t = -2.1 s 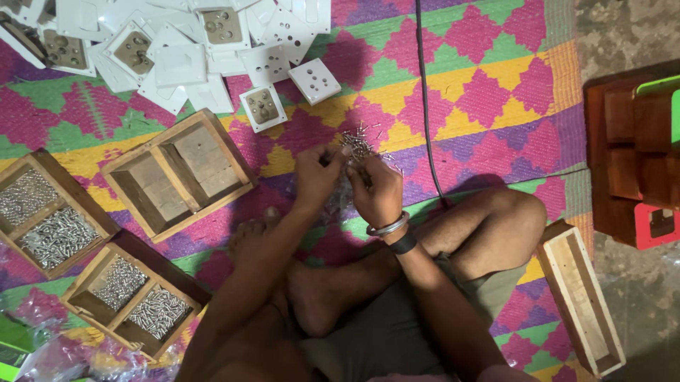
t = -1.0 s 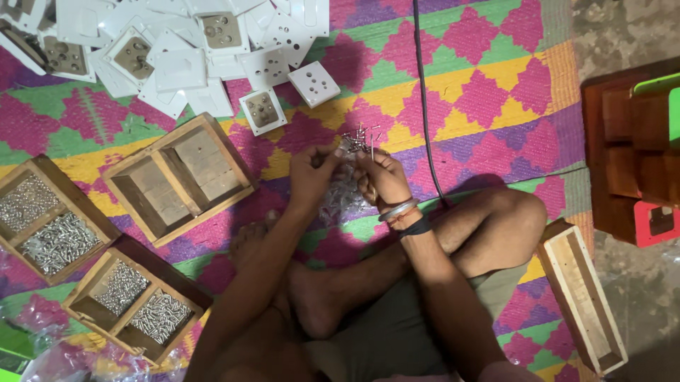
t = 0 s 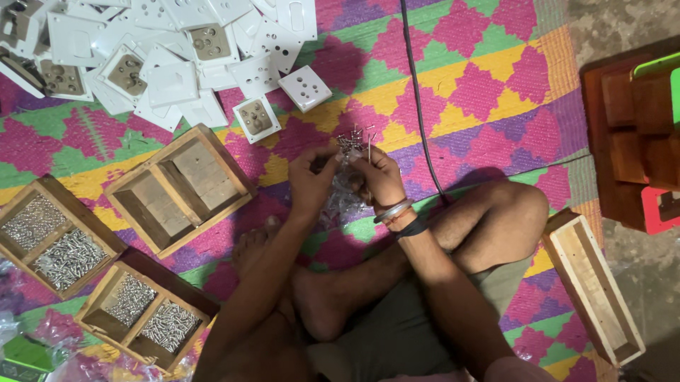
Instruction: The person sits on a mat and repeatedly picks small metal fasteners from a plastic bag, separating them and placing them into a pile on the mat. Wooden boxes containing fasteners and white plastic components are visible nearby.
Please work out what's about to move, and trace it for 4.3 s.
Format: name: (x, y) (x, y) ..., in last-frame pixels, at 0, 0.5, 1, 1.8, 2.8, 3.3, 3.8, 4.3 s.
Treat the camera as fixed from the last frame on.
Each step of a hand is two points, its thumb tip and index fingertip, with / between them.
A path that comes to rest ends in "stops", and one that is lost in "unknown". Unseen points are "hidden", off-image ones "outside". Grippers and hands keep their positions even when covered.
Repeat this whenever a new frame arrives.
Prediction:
thin metal pick tool: (370, 151) (368, 151) (356, 155) (335, 162) (346, 161) (341, 164) (346, 162) (351, 161)
small clear screw packet: hidden hidden hidden (319, 180) (326, 175) (327, 178) (329, 180) (338, 172)
right hand: (355, 159)/(352, 162) (351, 163)/(349, 160) (352, 169)/(353, 161) (327, 185)/(330, 171) (333, 175)/(328, 170) (340, 174)/(342, 177) (338, 182)/(340, 184) (342, 179)/(345, 180)

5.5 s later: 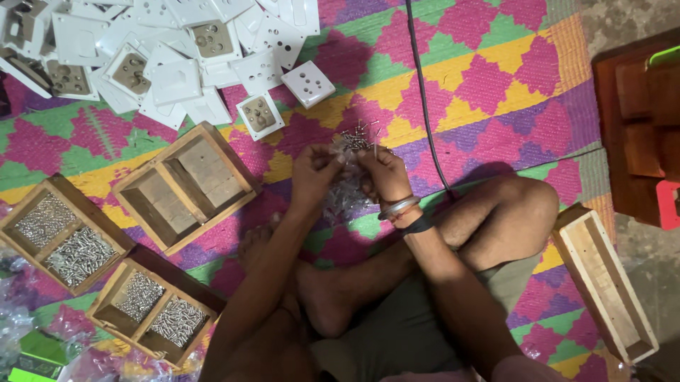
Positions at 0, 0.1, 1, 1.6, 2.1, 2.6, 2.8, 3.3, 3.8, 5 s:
thin metal pick tool: (376, 149) (378, 149) (357, 156) (344, 160) (351, 160) hidden hidden hidden hidden (367, 149)
small clear screw packet: (347, 157) (349, 157) outside hidden hidden hidden hidden hidden hidden hidden
small clear screw packet: hidden hidden hidden hidden (330, 172) (333, 172) (330, 174) (341, 182) (339, 161) (341, 161)
left hand: (340, 157)/(333, 150) (340, 157)/(334, 149) outside (297, 190)/(299, 177) (324, 176)/(322, 177) (327, 170)/(327, 166) (328, 171)/(329, 165) (342, 179)/(341, 171) (343, 158)/(346, 157) (330, 158)/(329, 149)
right hand: (361, 152)/(356, 163) (363, 151)/(358, 163) (332, 177)/(335, 166) (337, 178)/(340, 167) (335, 178)/(336, 173) (343, 174)/(345, 172) (344, 183)/(344, 180) (379, 145)/(381, 135) (340, 172)/(346, 167) (352, 155)/(352, 165)

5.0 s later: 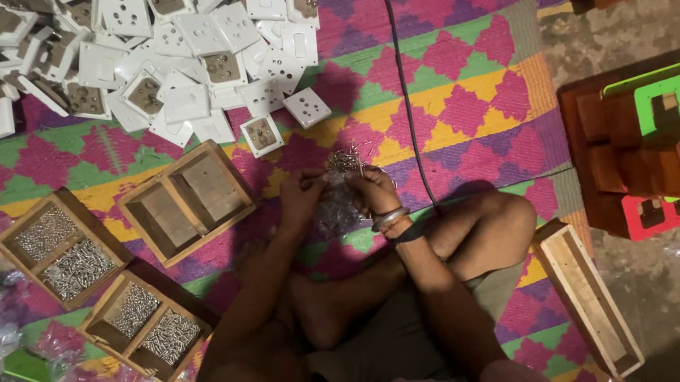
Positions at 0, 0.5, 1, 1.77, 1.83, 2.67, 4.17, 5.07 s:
thin metal pick tool: (360, 167) (360, 166) (348, 170) (358, 173) (364, 171) (353, 175) (349, 176) (377, 163)
small clear screw packet: hidden hidden hidden (339, 194) (340, 191) (335, 191) (334, 186) (337, 176)
left hand: (326, 175)/(325, 167) (326, 181)/(323, 167) (312, 202)/(315, 187) (287, 220)/(285, 206) (322, 209)/(317, 187) (337, 195)/(338, 185) (328, 187)/(333, 184) (324, 174)/(331, 175)
right hand: (346, 172)/(346, 181) (346, 173)/(342, 179) (338, 177)/(336, 181) (340, 182)/(339, 180) (344, 178)/(344, 186) (337, 193)/(337, 189) (333, 195)/(340, 197) (356, 174)/(352, 174)

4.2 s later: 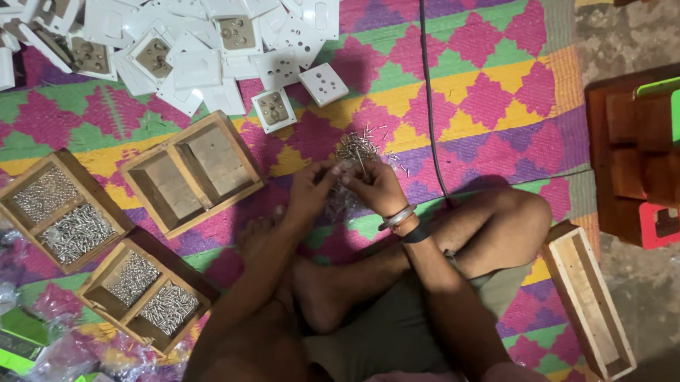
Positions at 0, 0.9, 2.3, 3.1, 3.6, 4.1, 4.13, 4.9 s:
thin metal pick tool: (360, 160) (391, 149) hidden (369, 159) (367, 161) (363, 162) stops
left hand: (338, 170)/(343, 167) (335, 156)/(341, 158) (277, 222)/(275, 217) (337, 177)/(340, 168) (337, 175)/(338, 170) (334, 171)/(336, 167) (333, 171)/(335, 167) (343, 162)/(344, 158)
right hand: (342, 179)/(349, 181) (368, 159)/(364, 158) (357, 168)/(364, 161) (357, 172)/(351, 174) (347, 173)/(347, 172) (348, 183)/(355, 188) (349, 183)/(354, 186) (345, 171)/(342, 165)

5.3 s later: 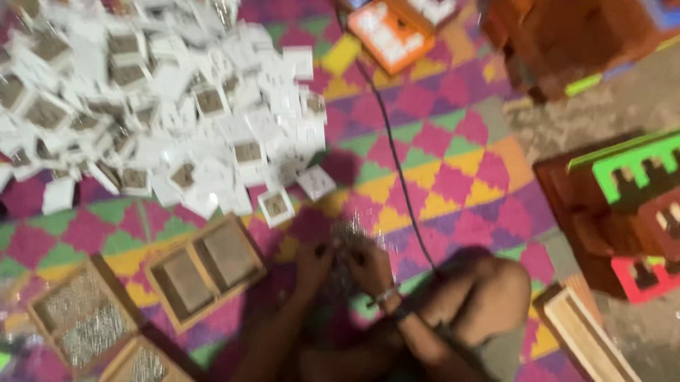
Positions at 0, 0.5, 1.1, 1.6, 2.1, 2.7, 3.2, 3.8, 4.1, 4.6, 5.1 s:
thin metal pick tool: (358, 240) (367, 235) (366, 232) (367, 232) (364, 236) (360, 242) (357, 247) (368, 238) (374, 234) (383, 227) (382, 229)
small clear screw packet: hidden hidden hidden hidden hidden (345, 255) (337, 260) (336, 254) (338, 257) (332, 265) (340, 254)
left hand: (336, 237)/(336, 245) (335, 242)/(338, 234) (330, 244)/(328, 230) (332, 252)/(331, 240) (284, 311)/(282, 307) (341, 260)/(340, 253) (334, 262)/(333, 257) (327, 254)/(334, 252) (334, 259)/(336, 253) (330, 262)/(334, 256) (335, 253)/(340, 252)
right hand: (339, 252)/(346, 252) (356, 241)/(351, 244) (357, 237)/(356, 248) (359, 237)/(355, 247) (333, 266)/(336, 257) (349, 257)/(345, 258) (344, 256)/(348, 261) (345, 264)/(351, 269) (345, 264)/(354, 271) (377, 229)/(377, 232) (343, 260)/(348, 260)

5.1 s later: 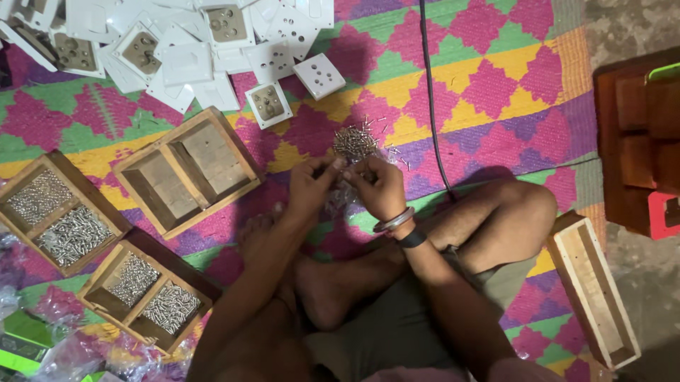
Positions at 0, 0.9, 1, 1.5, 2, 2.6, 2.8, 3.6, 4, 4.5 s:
thin metal pick tool: (395, 140) (392, 145) (392, 147) (390, 146) (389, 146) (380, 149) (345, 180) (396, 148) (368, 159) hidden
small clear screw packet: (343, 167) (351, 155) (353, 155) (352, 155) (352, 157) (352, 162) (325, 203) hidden hidden hidden
small clear screw packet: hidden hidden hidden hidden hidden hidden hidden (369, 163) (344, 175) (341, 171)
left hand: (339, 164)/(343, 164) (336, 153)/(334, 152) (336, 153)/(335, 152) (341, 154)/(336, 150) (340, 156)/(333, 152) (341, 162)/(345, 155) (317, 214)/(318, 208) (312, 205)/(306, 184) (339, 177)/(338, 172) (333, 169)/(335, 164)
right hand: (347, 173)/(353, 174) (371, 153)/(367, 156) (370, 153)/(366, 155) (368, 154)/(366, 157) (367, 155)/(366, 157) (359, 161)/(356, 159) (340, 194)/(337, 184) (381, 161)/(378, 163) (355, 175)/(360, 178) (354, 177)/(355, 176)

